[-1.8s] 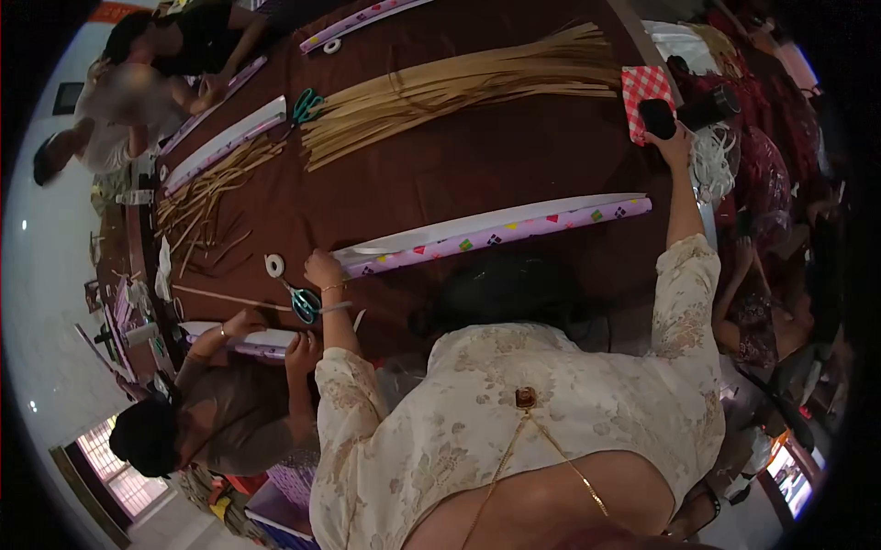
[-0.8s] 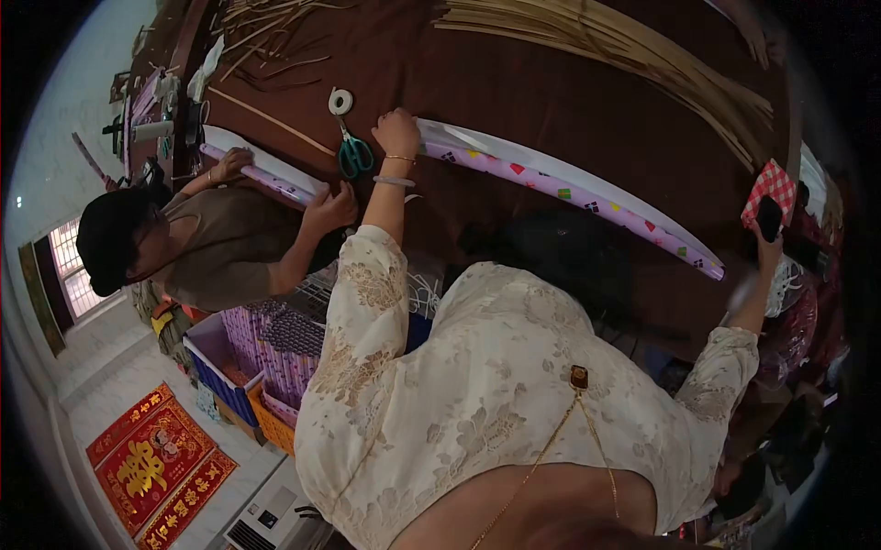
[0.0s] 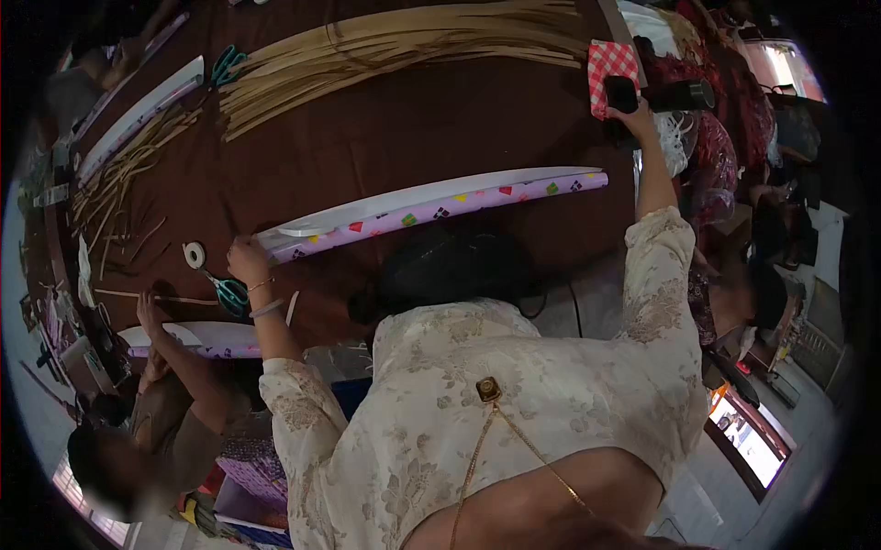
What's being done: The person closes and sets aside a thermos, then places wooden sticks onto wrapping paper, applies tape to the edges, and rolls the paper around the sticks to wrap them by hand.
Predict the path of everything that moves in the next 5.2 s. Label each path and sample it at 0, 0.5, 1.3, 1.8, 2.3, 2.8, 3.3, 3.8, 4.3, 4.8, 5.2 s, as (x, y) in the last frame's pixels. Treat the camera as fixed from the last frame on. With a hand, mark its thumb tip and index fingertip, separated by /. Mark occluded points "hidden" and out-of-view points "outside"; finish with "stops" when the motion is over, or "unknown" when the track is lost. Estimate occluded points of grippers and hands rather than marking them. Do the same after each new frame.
black smartphone: (621, 94) (622, 93) (622, 93) (621, 92) (619, 93) (631, 92) (635, 91) (638, 91) (639, 91) (632, 102) (632, 102)
purple patterned wrapping paper sheet: (434, 203) (434, 203) (434, 203) (434, 203) (434, 203) (434, 203) (434, 203) (434, 203) (431, 189) (414, 196) (434, 196)
right hand: (607, 109)/(640, 97) (606, 108)/(642, 100) (608, 109)/(643, 100) (606, 108)/(642, 99) (602, 107)/(636, 97) (618, 104)/(648, 101) (623, 105)/(644, 99) (628, 105)/(641, 100) (626, 101)/(644, 96) (504, 130)/(504, 118) (325, 239)/(324, 215)

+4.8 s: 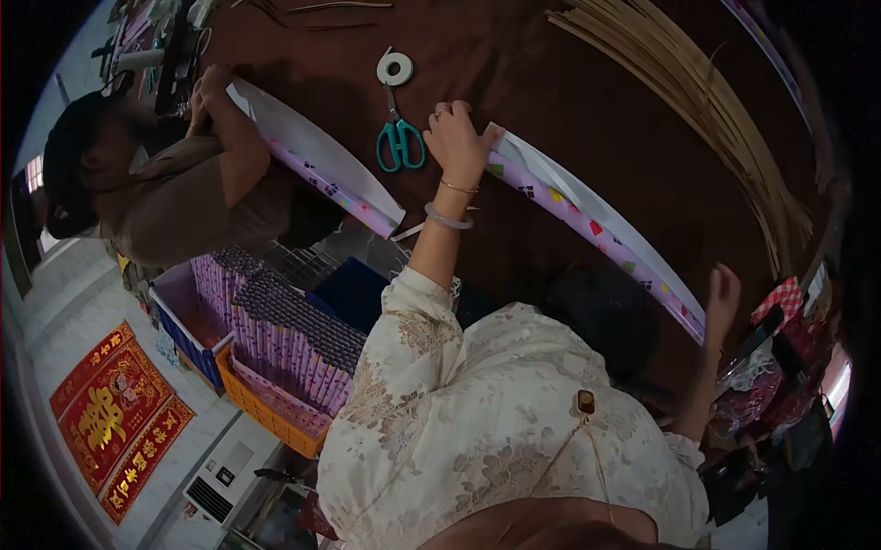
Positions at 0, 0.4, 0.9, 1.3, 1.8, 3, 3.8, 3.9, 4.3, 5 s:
purple patterned wrapping paper sheet: (610, 225) (617, 238) (613, 236) (607, 237) (607, 248) (606, 257) (610, 259) (610, 260) (610, 260) (607, 249)
white tape roll: hidden (594, 203) (599, 210) (623, 214) (671, 273) (662, 264) (660, 260) (660, 259) (658, 256) (654, 251)
left hand: (495, 132)/(471, 115) (500, 135)/(476, 112) (498, 136)/(480, 113) (498, 135)/(480, 114) (498, 135)/(480, 114) (500, 135)/(483, 115) (504, 134)/(500, 114) (504, 136)/(499, 116) (504, 134)/(497, 117) (621, 197)/(629, 185)
right hand: (716, 274)/(719, 265) (575, 215)/(587, 194) (576, 212)/(585, 207) (609, 201)/(609, 208) (661, 258)/(662, 263) (658, 255)/(671, 262) (656, 255)/(669, 261) (656, 254)/(670, 259) (655, 254)/(668, 256) (653, 251)/(666, 252)

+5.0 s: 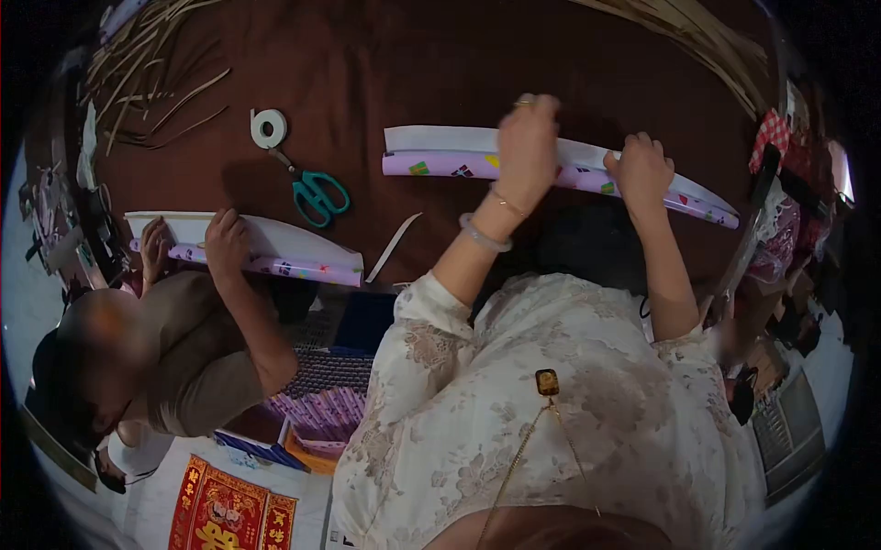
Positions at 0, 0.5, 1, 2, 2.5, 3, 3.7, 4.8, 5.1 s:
purple patterned wrapping paper sheet: (571, 164) (580, 164) (580, 166) (585, 165) (592, 166) (609, 176) (603, 184) (644, 193) (660, 199)
white tape roll: (615, 157) (614, 155) (613, 154) (618, 157) (620, 159) (715, 206) (705, 209) (697, 199) (723, 213)
left hand: (552, 125)/(553, 109) (471, 125)/(469, 104) (444, 135)/(446, 126) (551, 138)/(558, 130) (564, 134)/(560, 121) (565, 144)/(567, 127) (566, 160)/(626, 177) (674, 189)/(686, 195) (668, 187)/(684, 196)
right hand: (614, 158)/(629, 152) (615, 158)/(628, 152) (616, 157)/(628, 151) (612, 152)/(618, 148) (608, 166)/(627, 160) (705, 200)/(708, 208) (699, 202)/(711, 203) (694, 198)/(703, 200) (723, 214)/(715, 218)

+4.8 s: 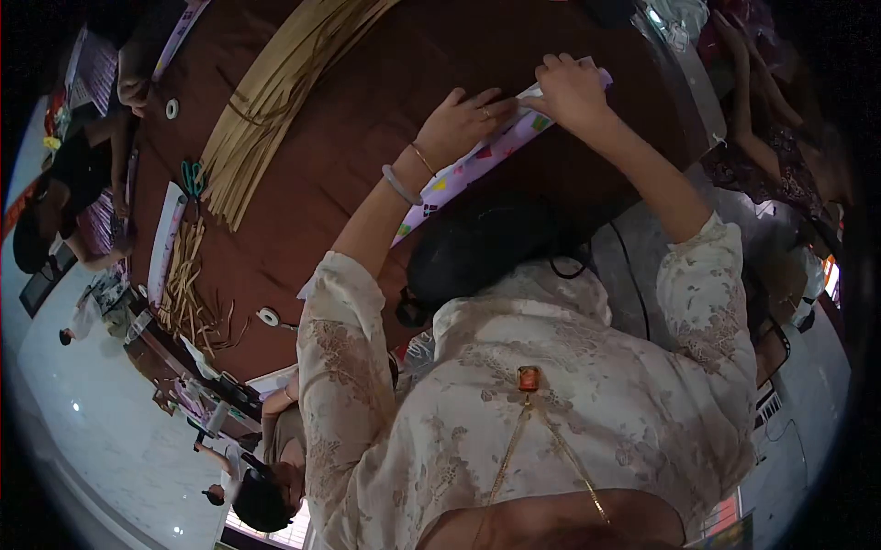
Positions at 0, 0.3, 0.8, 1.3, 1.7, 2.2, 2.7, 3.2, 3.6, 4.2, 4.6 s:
purple patterned wrapping paper sheet: (458, 169) (468, 163) (478, 154) (470, 157) (468, 158) (466, 162) (463, 168) (458, 169) (456, 176) (456, 169) (448, 179)
white tape roll: (537, 92) (584, 65) (613, 61) (610, 61) (608, 62) (604, 62) (601, 62) (602, 62) (606, 61) (619, 64) (604, 64)
left hand: (488, 125)/(512, 110) (482, 131)/(510, 114) (480, 133)/(508, 118) (489, 131)/(521, 110) (482, 144)/(521, 111) (481, 138)/(536, 100) (514, 113)/(549, 93) (541, 94)/(557, 87) (541, 94)/(559, 89) (543, 91)/(565, 86) (521, 106)/(563, 87)
right hand: (531, 96)/(548, 83) (571, 74)/(593, 76) (603, 68)/(616, 55) (601, 66)/(619, 56) (599, 64)/(616, 54) (597, 63)/(613, 52) (595, 62)/(610, 51) (597, 66)/(609, 50) (599, 66)/(614, 54) (605, 67)/(624, 59) (597, 57)/(614, 46)

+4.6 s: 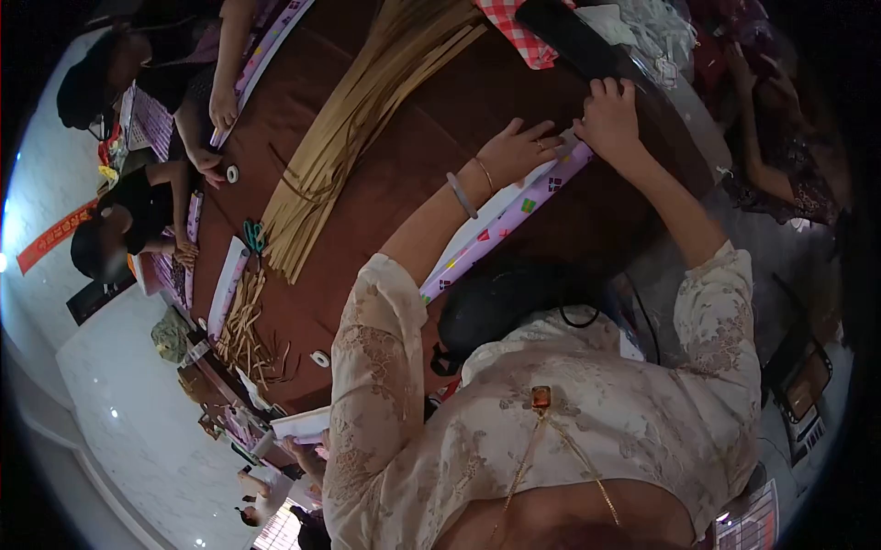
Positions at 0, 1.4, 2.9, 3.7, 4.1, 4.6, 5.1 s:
white tape roll: (586, 126) (590, 123) (598, 114) (599, 115) (599, 116) (602, 110) (601, 118)
left hand: (521, 176)/(554, 154) (526, 171)/(553, 153) (565, 135)/(564, 134) (568, 138)/(568, 135) (565, 141)/(565, 140) (501, 145)/(502, 125) (417, 295)/(409, 283)
right hand: (580, 121)/(594, 107) (582, 126)/(598, 116) (586, 137)/(581, 131) (586, 136)/(582, 130) (586, 135)/(582, 129) (593, 126)/(575, 105) (601, 133)/(593, 104)

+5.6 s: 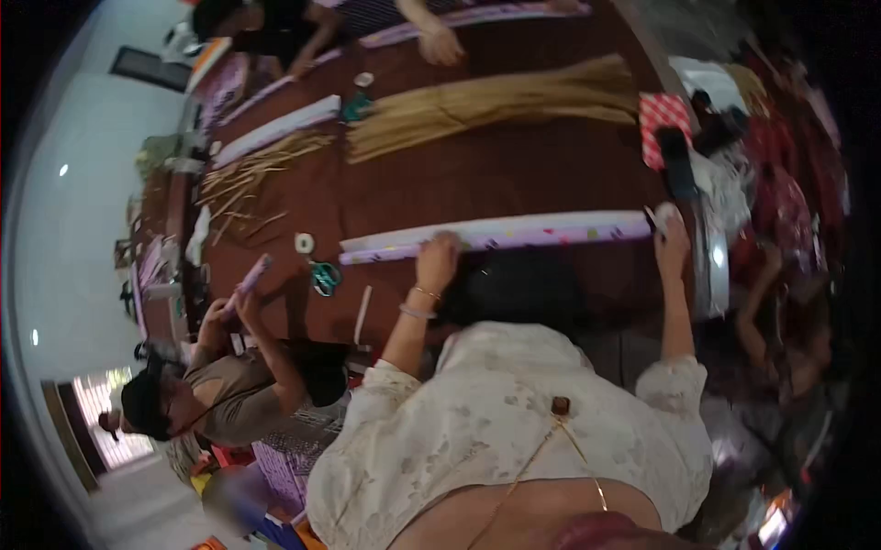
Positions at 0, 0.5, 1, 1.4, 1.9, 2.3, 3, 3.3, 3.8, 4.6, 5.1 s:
purple patterned wrapping paper sheet: (496, 232) (485, 234) (461, 239) (450, 236) (443, 237) (443, 238) (478, 235) (482, 234) (476, 236) (488, 234) (463, 231)
white tape roll: (666, 217) (674, 232) (652, 231) stops
white tape backing strip: hidden hidden hidden hidden hidden hidden hidden (380, 236) (377, 238) (555, 214) (537, 196)
left hand: (453, 247)/(455, 239) (458, 249)/(455, 235) (443, 251)/(438, 236) (346, 250)/(341, 244) (361, 240)/(358, 232) (362, 243)/(359, 233) (376, 240)/(372, 233) (377, 240)/(372, 232) (375, 240)/(370, 233) (373, 240)/(370, 233) (463, 247)/(460, 229)
right hand: (662, 233)/(671, 210) (668, 236)/(681, 217) (550, 234)/(547, 222) (408, 233)/(408, 229) (392, 236)/(393, 231) (364, 240)/(368, 237) (382, 237)/(388, 234) (381, 238)/(386, 235) (381, 236)/(385, 234) (678, 225)/(683, 225) (606, 202)/(597, 194)

